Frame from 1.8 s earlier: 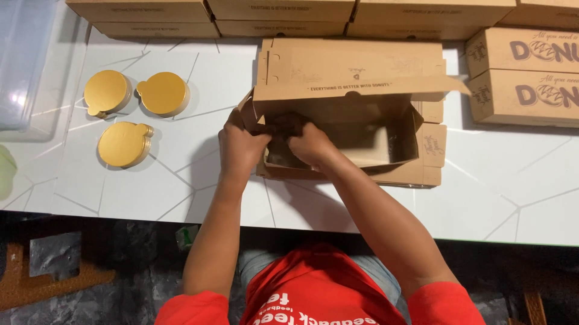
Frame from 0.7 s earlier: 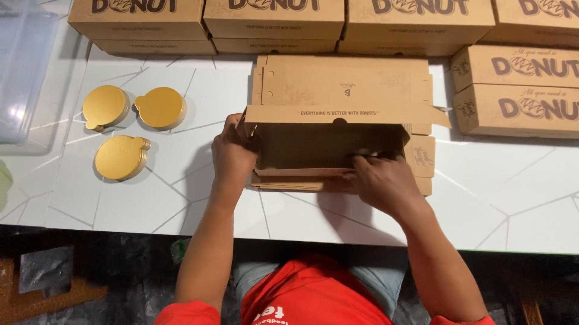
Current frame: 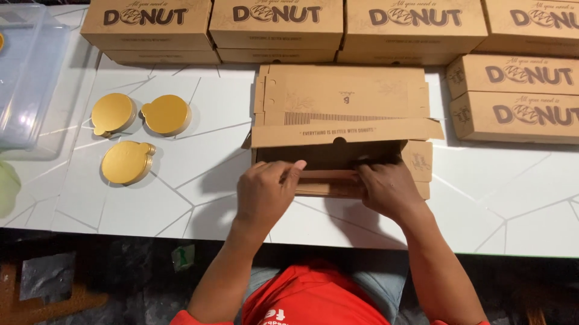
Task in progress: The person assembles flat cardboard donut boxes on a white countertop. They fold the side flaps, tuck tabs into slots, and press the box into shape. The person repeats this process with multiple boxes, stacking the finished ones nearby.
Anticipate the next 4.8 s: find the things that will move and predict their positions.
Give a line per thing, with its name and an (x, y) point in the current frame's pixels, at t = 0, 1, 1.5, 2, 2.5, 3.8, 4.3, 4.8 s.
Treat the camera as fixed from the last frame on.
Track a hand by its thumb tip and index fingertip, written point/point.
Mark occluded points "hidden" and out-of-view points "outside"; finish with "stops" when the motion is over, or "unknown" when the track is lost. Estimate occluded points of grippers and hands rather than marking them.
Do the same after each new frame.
brown cardboard donut box: (333, 149) (343, 154) (340, 150) (340, 146) (337, 145) (334, 130) (335, 134) (335, 135)
left hand: (304, 164)/(290, 178) (348, 139)/(371, 144) (365, 167)/(387, 155) (386, 177)/(391, 156) (400, 162)/(394, 154) (379, 173)/(392, 162) (375, 157)/(378, 152) (389, 134)/(381, 137)
right hand: (367, 180)/(365, 177) (413, 151)/(413, 148) (420, 149)/(422, 142) (412, 140)/(409, 148) (409, 137)/(409, 141) (409, 113)/(402, 113) (404, 121)/(404, 116) (406, 120)/(401, 121)

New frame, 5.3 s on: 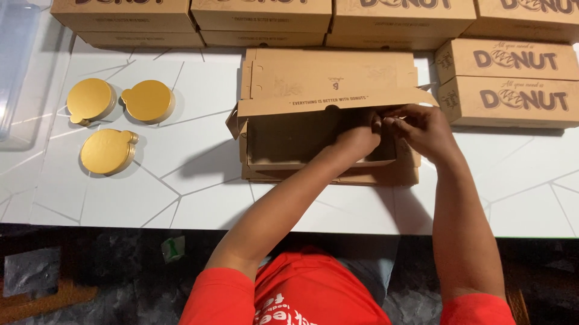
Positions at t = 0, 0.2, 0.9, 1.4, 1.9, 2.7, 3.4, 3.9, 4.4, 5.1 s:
left hand: (379, 126)/(373, 133) (379, 128)/(376, 124) (339, 124)/(347, 126) (335, 129)/(350, 129) (318, 158)/(322, 161) (265, 147)/(262, 125) (270, 159)/(262, 131) (209, 131)/(203, 114) (296, 159)/(300, 117) (298, 161)/(303, 116)
right hand: (391, 124)/(388, 116) (395, 125)/(398, 118) (389, 120)/(392, 113) (390, 120)/(390, 123) (377, 123)/(377, 124) (373, 139)/(376, 131) (368, 155)/(378, 146) (444, 144)/(440, 126) (310, 154)/(310, 123) (377, 157)/(369, 122)

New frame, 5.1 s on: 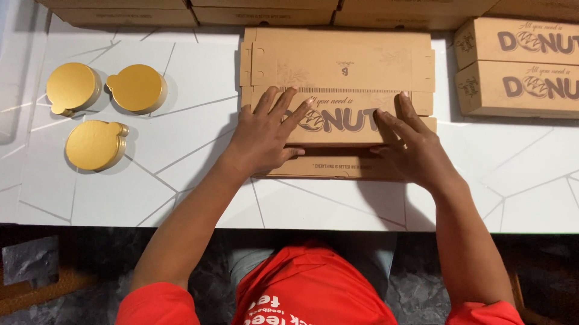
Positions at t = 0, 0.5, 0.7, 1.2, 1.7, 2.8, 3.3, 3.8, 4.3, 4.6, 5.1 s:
brown cardboard donut box: (333, 122) (330, 122) (330, 122) (330, 122) (337, 122) (329, 120) (331, 121) (330, 121) (333, 121) (337, 117) (332, 105)
left hand: (303, 154)/(308, 105) (303, 152)/(307, 105) (303, 152)/(305, 105) (300, 151)/(307, 102) (299, 153)/(308, 102) (291, 154)/(308, 101) (299, 159)/(310, 103) (300, 156)/(313, 101) (304, 151)/(342, 113) (317, 113)/(335, 85) (305, 78)/(314, 65)
right hand: (387, 149)/(381, 112) (328, 146)/(326, 120) (322, 145)/(322, 125) (318, 146)/(314, 127) (372, 142)/(371, 126) (392, 147)/(384, 120) (394, 146)/(398, 122) (390, 146)/(397, 119) (391, 149)/(426, 115) (402, 140)/(435, 108) (422, 106)/(424, 92)

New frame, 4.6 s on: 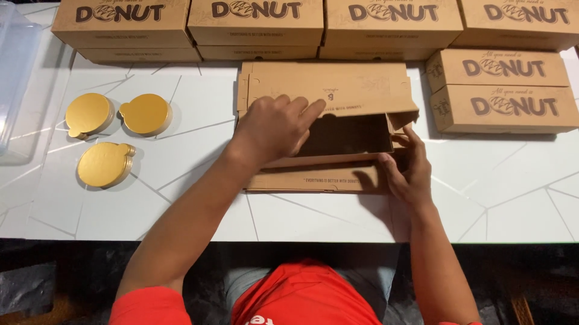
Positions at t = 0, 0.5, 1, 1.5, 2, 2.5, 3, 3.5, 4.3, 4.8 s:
brown cardboard donut box: (322, 134) (317, 123) (292, 128) (280, 132) (274, 138) (274, 137) (272, 136) (270, 139) (274, 134) (274, 139)
left hand: (304, 130)/(318, 105) (292, 99)/(300, 88) (373, 113)/(372, 113) (363, 146)/(353, 151) (352, 151)/(348, 156) (352, 149)/(346, 157) (351, 150)/(346, 156) (345, 151)/(346, 153) (344, 150)/(340, 166) (353, 148)/(354, 140)
right hand: (383, 154)/(409, 124) (399, 123)/(399, 110) (386, 135)/(383, 132) (380, 144)/(374, 135) (363, 140)/(360, 137) (358, 144)/(358, 140) (358, 144)/(358, 140) (357, 150)/(359, 142) (353, 157)/(362, 145) (349, 159)/(361, 152)

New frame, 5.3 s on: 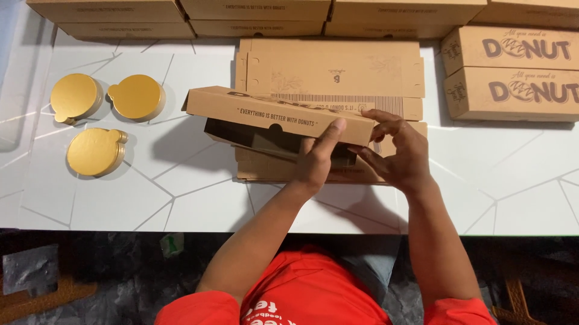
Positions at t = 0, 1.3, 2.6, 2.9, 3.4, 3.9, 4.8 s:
brown cardboard donut box: (280, 125) (346, 125) (353, 126) (355, 126) (360, 128) (361, 135) (358, 137)
left hand: (349, 133)/(340, 140) (257, 151)/(263, 100) (285, 150)/(259, 100) (279, 142)/(272, 119) (274, 144)/(271, 131) (267, 136)/(271, 128) (264, 135)/(270, 123)
right hand: (354, 143)/(375, 138) (403, 119)/(427, 107) (289, 138)/(275, 136) (289, 149)/(286, 146) (280, 154)/(291, 155) (276, 151)/(285, 148) (286, 144)/(290, 150)

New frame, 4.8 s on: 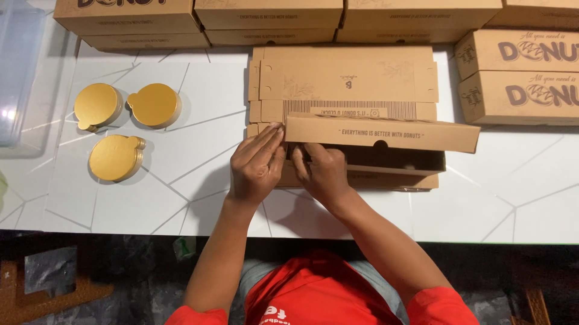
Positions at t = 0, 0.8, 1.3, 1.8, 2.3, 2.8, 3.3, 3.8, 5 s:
brown cardboard donut box: (373, 143) (373, 144) (378, 144) (380, 126) (386, 115) (387, 116) (392, 112) (395, 110) (389, 116)
left hand: (279, 141)/(285, 129) (285, 146)/(286, 121) (290, 138)/(293, 121) (284, 134)/(294, 122) (289, 129)/(298, 124) (294, 143)/(297, 137) (303, 148)/(305, 142) (307, 151)/(309, 146) (301, 149)/(304, 147)
right hand: (300, 150)/(304, 155) (303, 149)/(301, 152) (308, 136)/(289, 125) (315, 134)/(299, 136) (316, 141)/(304, 144) (317, 151)/(329, 156) (326, 150)/(324, 147) (328, 151)/(325, 154) (321, 150)/(319, 168)

